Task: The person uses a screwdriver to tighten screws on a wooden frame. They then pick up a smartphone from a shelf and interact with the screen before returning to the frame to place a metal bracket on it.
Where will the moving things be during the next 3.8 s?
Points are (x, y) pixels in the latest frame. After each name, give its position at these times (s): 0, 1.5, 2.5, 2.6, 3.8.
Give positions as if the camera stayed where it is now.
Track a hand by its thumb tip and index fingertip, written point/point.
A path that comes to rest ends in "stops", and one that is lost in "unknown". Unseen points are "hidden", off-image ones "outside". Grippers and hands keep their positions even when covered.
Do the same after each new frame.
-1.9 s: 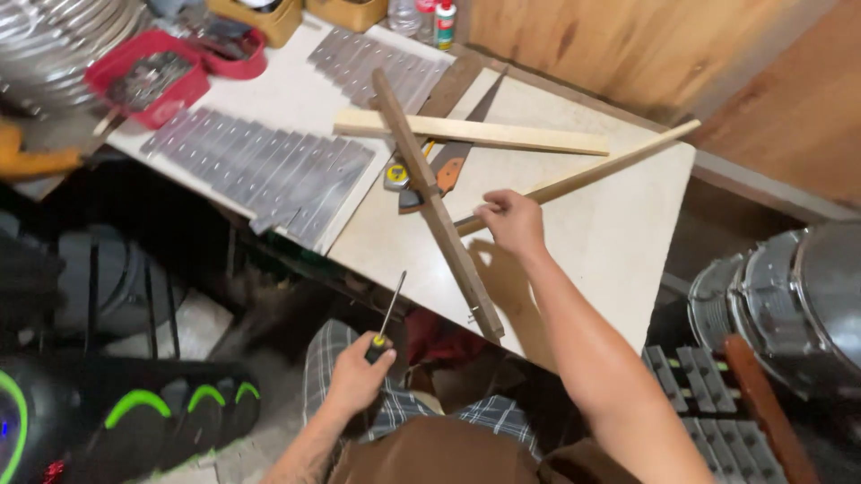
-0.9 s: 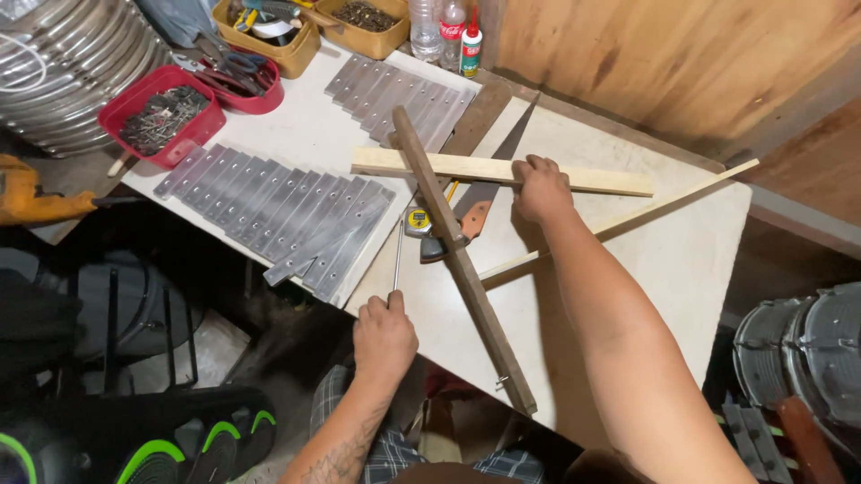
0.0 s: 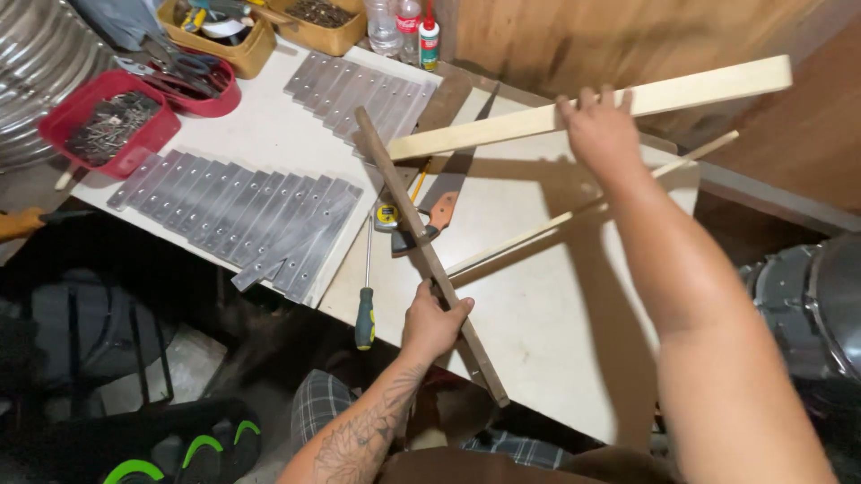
T-shaped wooden frame with dark crossbar: (428, 253) (453, 297) (464, 300) (463, 299) (473, 286)
pale wooden slat: (585, 113) (632, 315) (646, 325) (645, 324) (664, 322)
left hand: (469, 300)/(440, 285) (485, 357)/(451, 319) (498, 366)/(463, 329) (497, 362)/(461, 328) (493, 334)/(503, 334)
right hand: (577, 121)/(565, 99) (641, 315)/(659, 291) (574, 333)/(589, 317) (575, 332)/(589, 317) (491, 457)/(504, 407)

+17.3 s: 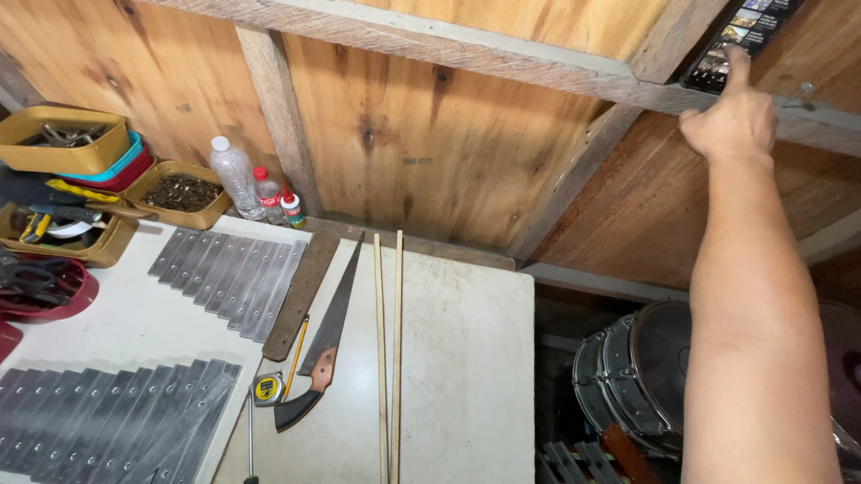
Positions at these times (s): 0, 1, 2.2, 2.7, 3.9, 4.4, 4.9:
green and yellow screwdriver: (250, 444) (250, 444) (250, 444) (250, 444) outside outside outside
pale wooden slat: (397, 360) (397, 360) (399, 408) (394, 403) (396, 390) stops
right hand: (693, 115)/(736, 53) (694, 117)/(742, 50) (660, 284)/(704, 227) outside/(501, 451) outside/(465, 467) outside (386, 483)/(391, 452)

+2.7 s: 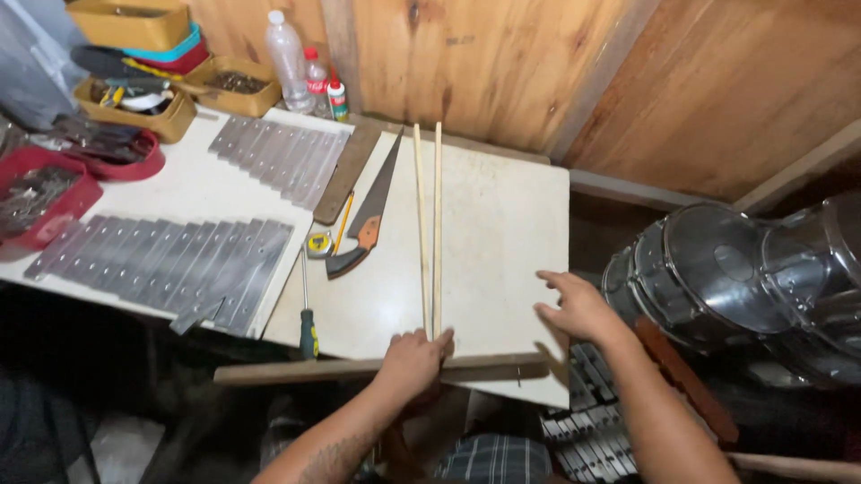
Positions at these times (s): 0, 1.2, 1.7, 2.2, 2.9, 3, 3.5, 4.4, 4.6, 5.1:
green and yellow screwdriver: (305, 304) (306, 275) (307, 273) (301, 296) (394, 322) (403, 322) (398, 298) (388, 289) stops
T-shaped wooden frame with dark crossbar: (381, 368) (389, 342) (389, 342) (389, 342) (392, 337) (403, 336) (398, 318) stops
pale wooden slat: (437, 235) (441, 217) (441, 217) (440, 214) (450, 211) (465, 215) (510, 216) (527, 222) stops
left hand: (438, 356)/(449, 329) (326, 310)/(304, 298) (298, 308)/(283, 301) (287, 340)/(266, 331) (351, 355)/(352, 328) (358, 352)/(362, 325) (367, 321)/(365, 304) (359, 316)/(356, 298) stops
right hand: (538, 308)/(538, 274) (499, 303)/(502, 291) (550, 319)/(554, 306) (430, 291)/(435, 273) (451, 296)/(452, 279) (472, 291)/(471, 278) (517, 297)/(515, 282) (515, 291)/(515, 278) (513, 291)/(513, 277) (513, 288)/(518, 268)

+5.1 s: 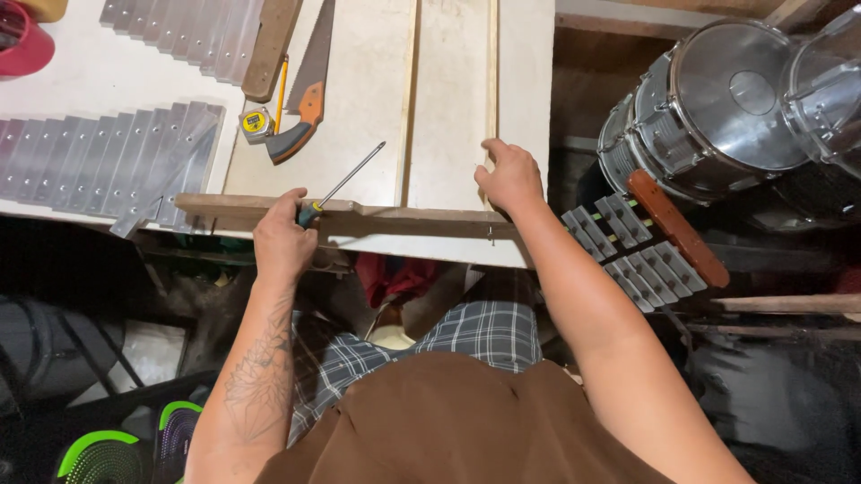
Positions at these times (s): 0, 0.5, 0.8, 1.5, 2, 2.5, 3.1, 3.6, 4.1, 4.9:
green and yellow screwdriver: (338, 187) (363, 235) (485, 262) (597, 259) (594, 242) (548, 190) stops
flat metal bar with two holes: (159, 188) (159, 188) (159, 188) (157, 178) (217, 124) (452, 182) (451, 191) (444, 190) stops
left hand: (315, 220)/(305, 197) (354, 281)/(343, 260) (449, 317)/(448, 284) (133, 218)/(137, 196) (167, 178)/(165, 147) (385, 186)/(406, 172) (390, 196)/(411, 164) (364, 192)/(370, 176) stops
right hand: (479, 168)/(484, 146) (517, 223)/(525, 238) (458, 270)/(442, 265) (576, 261)/(577, 283) (571, 232)/(568, 253) (519, 194)/(529, 187) (522, 196)/(526, 199) stops

